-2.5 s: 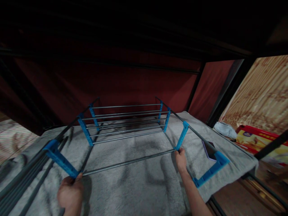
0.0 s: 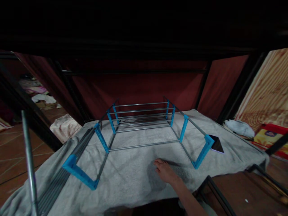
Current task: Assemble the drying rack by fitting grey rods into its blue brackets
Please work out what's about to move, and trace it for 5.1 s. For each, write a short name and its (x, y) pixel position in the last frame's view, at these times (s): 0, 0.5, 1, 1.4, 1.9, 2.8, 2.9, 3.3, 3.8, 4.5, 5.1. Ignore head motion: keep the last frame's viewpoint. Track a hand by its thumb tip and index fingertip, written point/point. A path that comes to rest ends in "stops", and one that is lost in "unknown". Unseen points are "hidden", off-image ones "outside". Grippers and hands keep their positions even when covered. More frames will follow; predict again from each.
grey metal rod: hidden hidden (147, 168) (144, 158) (143, 154) (142, 151) (141, 151) (138, 146) (132, 146) (172, 101) (144, 144)
right hand: (158, 169)/(152, 166) (159, 156)/(157, 153) (178, 146)/(178, 147) (180, 145)/(181, 145) (181, 142)/(183, 144) (186, 143)/(186, 143) (186, 143)/(187, 143) (186, 146)/(186, 145) (170, 148)/(172, 148) (148, 152)/(149, 157) (165, 142)/(165, 141)

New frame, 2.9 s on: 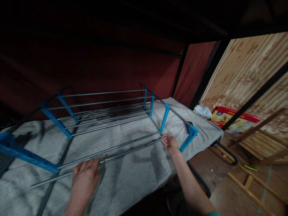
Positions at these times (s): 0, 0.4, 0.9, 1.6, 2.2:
grey metal rod: (113, 158) (108, 153) (97, 156) (151, 89) (118, 147)
left hand: (94, 168)/(101, 161) (106, 162)/(109, 154) (125, 158)/(124, 147) (123, 157)/(125, 152) (98, 167)/(99, 166)
right hand: (167, 135)/(168, 135) (167, 138)/(167, 137) (151, 144)/(153, 144) (123, 159)/(125, 164) (145, 141)/(144, 138)

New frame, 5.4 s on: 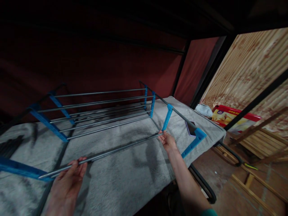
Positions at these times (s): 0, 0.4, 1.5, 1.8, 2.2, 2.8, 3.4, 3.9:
right hand: (163, 131)/(165, 132) (165, 132)/(166, 133) (145, 140)/(147, 141) (146, 139)/(148, 141) (159, 134)/(160, 134) (164, 132)/(167, 131) stops

